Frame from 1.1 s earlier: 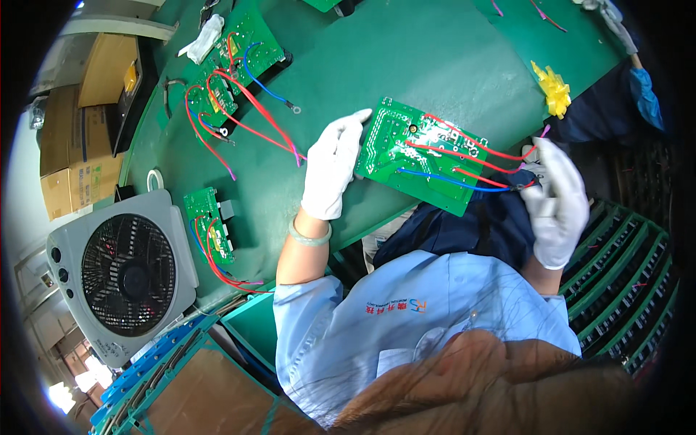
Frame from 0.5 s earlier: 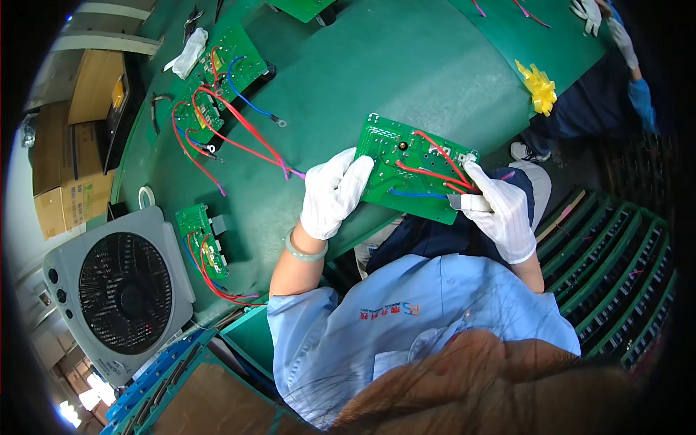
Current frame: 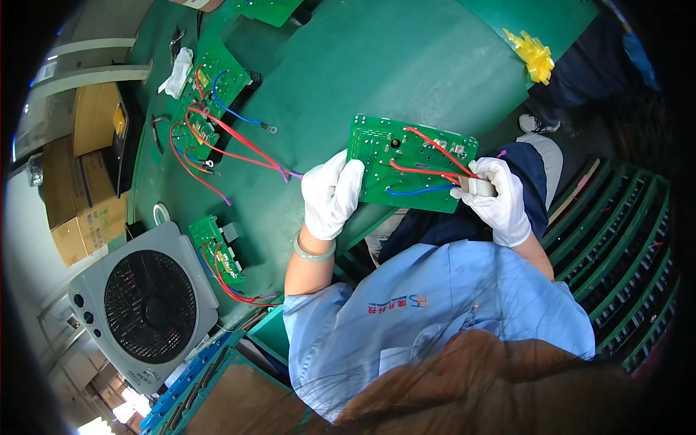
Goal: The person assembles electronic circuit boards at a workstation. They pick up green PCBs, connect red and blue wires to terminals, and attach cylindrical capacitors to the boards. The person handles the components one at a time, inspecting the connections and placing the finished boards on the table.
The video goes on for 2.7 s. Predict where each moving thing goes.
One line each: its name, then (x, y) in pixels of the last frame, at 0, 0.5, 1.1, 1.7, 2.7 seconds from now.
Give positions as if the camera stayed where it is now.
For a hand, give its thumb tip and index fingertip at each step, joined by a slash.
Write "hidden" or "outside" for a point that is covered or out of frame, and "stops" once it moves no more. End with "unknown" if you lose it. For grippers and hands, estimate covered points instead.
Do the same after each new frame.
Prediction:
green circuit board with red and blue wires: (410, 162) (408, 164) (402, 162) (393, 155) (451, 115)
left hand: (355, 162)/(357, 151) (353, 162)/(356, 150) (347, 156)/(348, 142) (336, 140)/(346, 146) (388, 124)/(397, 120)
right hand: (460, 193)/(475, 166) (452, 195)/(476, 174) (448, 196)/(473, 188) (427, 210)/(456, 217) (485, 163)/(472, 162)

